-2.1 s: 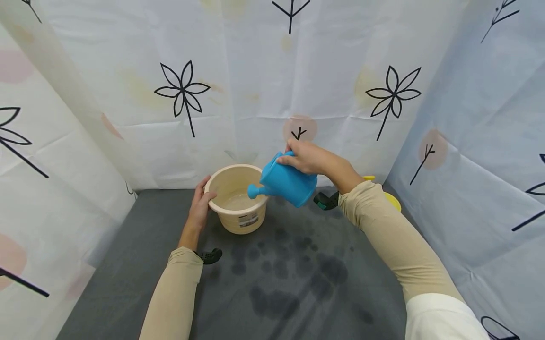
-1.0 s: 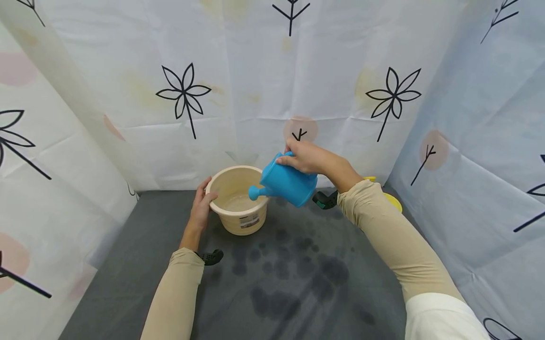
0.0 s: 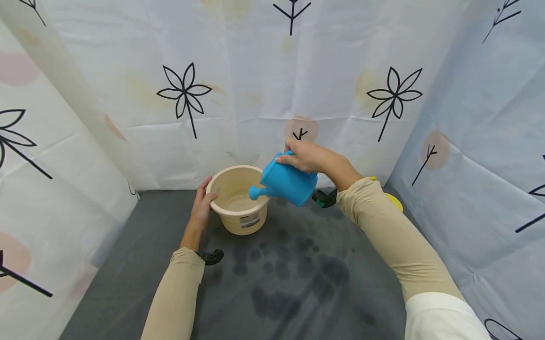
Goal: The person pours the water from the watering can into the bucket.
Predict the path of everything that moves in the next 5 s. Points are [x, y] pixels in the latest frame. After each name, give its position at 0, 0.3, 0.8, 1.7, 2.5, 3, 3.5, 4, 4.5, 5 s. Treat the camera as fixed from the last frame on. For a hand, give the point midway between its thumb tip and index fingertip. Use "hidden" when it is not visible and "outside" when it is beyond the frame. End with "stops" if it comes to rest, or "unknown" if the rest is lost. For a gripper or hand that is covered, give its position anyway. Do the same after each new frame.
right hand: [283, 159] [282, 159] [281, 158] [279, 158] [277, 159] [275, 158] [273, 157] [273, 157] [270, 157] [266, 156]

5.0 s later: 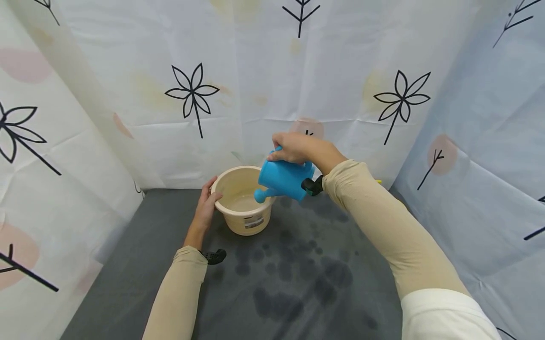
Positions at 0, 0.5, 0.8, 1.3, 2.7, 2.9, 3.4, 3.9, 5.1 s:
blue watering can: [285, 177] [282, 175] [281, 175] [283, 174] [296, 191] [298, 193] [297, 200] [295, 207] [322, 205]
right hand: [272, 156] [267, 156] [262, 156] [268, 156] [304, 175] [308, 180] [311, 191] [314, 200] [333, 215]

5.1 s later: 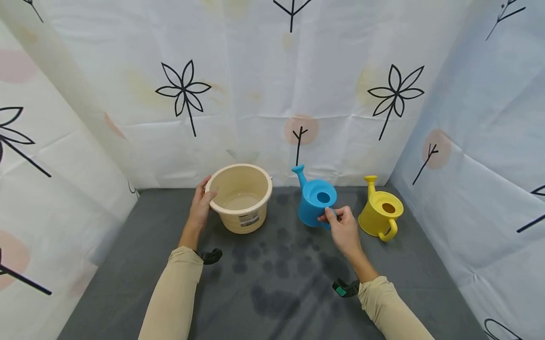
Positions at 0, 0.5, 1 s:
blue watering can: [317, 202] [324, 208] [327, 209]

